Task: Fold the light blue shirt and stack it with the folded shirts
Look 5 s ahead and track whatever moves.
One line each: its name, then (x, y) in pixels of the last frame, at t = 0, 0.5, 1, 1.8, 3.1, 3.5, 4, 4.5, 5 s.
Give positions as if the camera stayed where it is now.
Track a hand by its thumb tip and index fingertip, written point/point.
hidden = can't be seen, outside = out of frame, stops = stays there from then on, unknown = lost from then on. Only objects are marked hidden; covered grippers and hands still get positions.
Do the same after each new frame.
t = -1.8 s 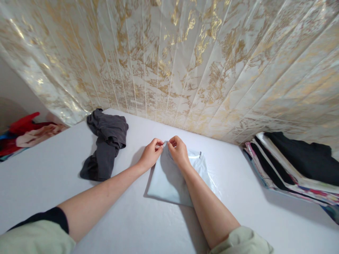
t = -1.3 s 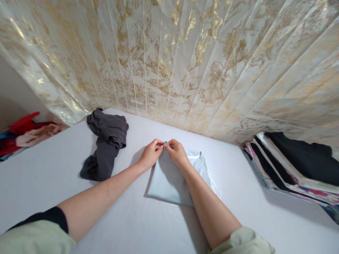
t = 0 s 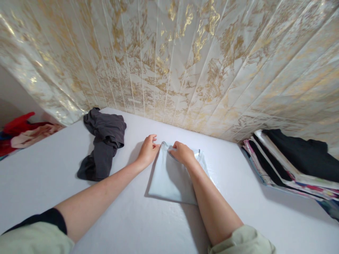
light blue shirt: (176, 174) (176, 175) (179, 172) (181, 172) (188, 165) stops
left hand: (159, 145)/(158, 138) (164, 143)/(162, 144) (165, 142)/(164, 141) (165, 142)/(164, 143) (192, 183)/(192, 166) (193, 184)/(194, 168) (194, 185)/(194, 168) (198, 197)/(199, 175) (194, 209)/(204, 185)
right hand: (170, 151)/(173, 149) (171, 151)/(174, 149) (192, 145)/(190, 142) (206, 153)/(207, 155) (196, 148)/(193, 145) (189, 146)/(189, 146) (189, 148)/(191, 149) (192, 153)/(187, 146) (196, 158)/(194, 148)

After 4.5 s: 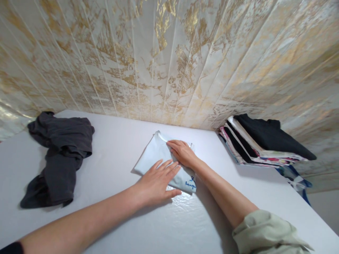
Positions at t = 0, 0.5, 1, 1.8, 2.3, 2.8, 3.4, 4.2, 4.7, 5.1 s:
light blue shirt: (168, 161) (168, 160) (168, 159) (169, 157) (171, 158) (172, 158) (171, 159) (172, 158) (175, 160) (173, 159)
left hand: (180, 192)/(181, 169) (177, 205)/(186, 179) (183, 181)/(187, 175) (183, 160)/(187, 155) (184, 160)/(186, 154) (185, 161)/(187, 155) (185, 161)/(187, 155) (184, 161)/(187, 155) (199, 184)/(198, 174) (196, 203)/(197, 178)
right hand: (173, 148)/(167, 142) (177, 153)/(175, 143) (190, 150)/(188, 142) (201, 173)/(197, 163) (203, 177)/(198, 162) (200, 180)/(202, 181) (195, 180)/(200, 185) (198, 181)/(205, 191) (203, 182)/(202, 187) (200, 175)/(191, 168)

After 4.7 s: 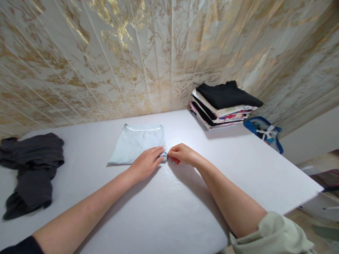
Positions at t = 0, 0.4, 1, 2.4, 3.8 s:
left hand: (163, 157)/(166, 150) (166, 173)/(166, 153) (139, 173)/(139, 157) (116, 157)/(113, 164) (117, 142)/(118, 143)
right hand: (170, 155)/(168, 159) (168, 150)/(160, 146) (168, 149)/(161, 146) (126, 147)/(125, 141) (131, 146)/(126, 140)

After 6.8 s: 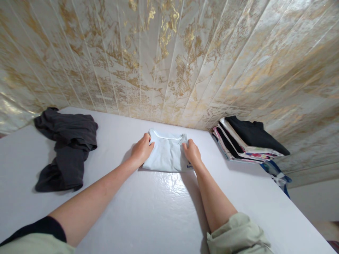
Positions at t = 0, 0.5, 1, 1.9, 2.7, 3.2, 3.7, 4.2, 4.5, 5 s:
light blue shirt: (167, 152) (169, 154) (165, 149) (164, 149) (165, 150) (166, 151) (167, 154) (169, 156) (170, 159) (181, 143)
left hand: (153, 143)/(151, 140) (156, 144)/(154, 149) (150, 143)/(147, 140) (176, 167)/(176, 155) (151, 143)/(148, 144) (156, 139)/(149, 142) (158, 145)/(150, 145) (166, 143)/(160, 144) (172, 143)/(164, 145) (163, 137)/(163, 142)
right hand: (184, 144)/(186, 144) (186, 146)/(188, 148) (183, 145)/(185, 144) (184, 144)/(186, 142) (184, 144)/(186, 141) (184, 144)/(186, 141) (184, 145)/(186, 149) (174, 143)/(173, 135) (164, 144)/(167, 145) (187, 140)/(186, 136)

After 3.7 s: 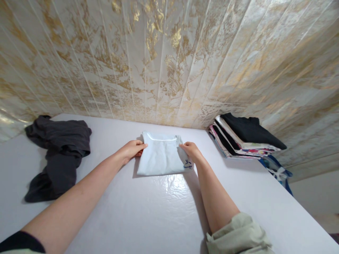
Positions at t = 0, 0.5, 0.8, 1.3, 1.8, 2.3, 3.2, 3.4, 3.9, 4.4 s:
light blue shirt: (163, 155) (163, 158) (164, 160) (175, 143) (277, 115) (265, 116) (250, 124) stops
left hand: (152, 147)/(145, 148) (159, 144)/(153, 146) (164, 144)/(157, 147) (156, 139)/(156, 143) (160, 151)/(159, 156) stops
right hand: (180, 145)/(182, 149) (168, 144)/(167, 136) (157, 146)/(160, 146) (180, 140)/(179, 137) (281, 106)/(278, 102) (269, 110)/(266, 106) (274, 127)/(271, 119) (278, 126)/(276, 116) (268, 122)/(261, 119) (265, 134)/(256, 130)

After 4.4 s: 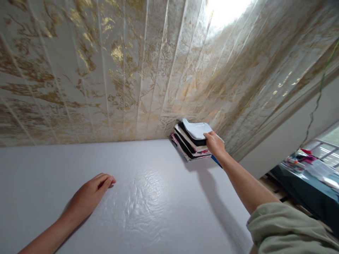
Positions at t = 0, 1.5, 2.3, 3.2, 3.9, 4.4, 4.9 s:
left hand: (113, 179)/(113, 185) (113, 180)/(113, 186) (112, 179)/(114, 187) (104, 181)/(110, 187) unknown
right hand: (208, 138)/(203, 135) (223, 141)/(218, 135) (194, 125)/(196, 122) (117, 200)/(113, 187) (124, 194)/(117, 187) (124, 195)/(117, 188) (134, 189)/(126, 186)

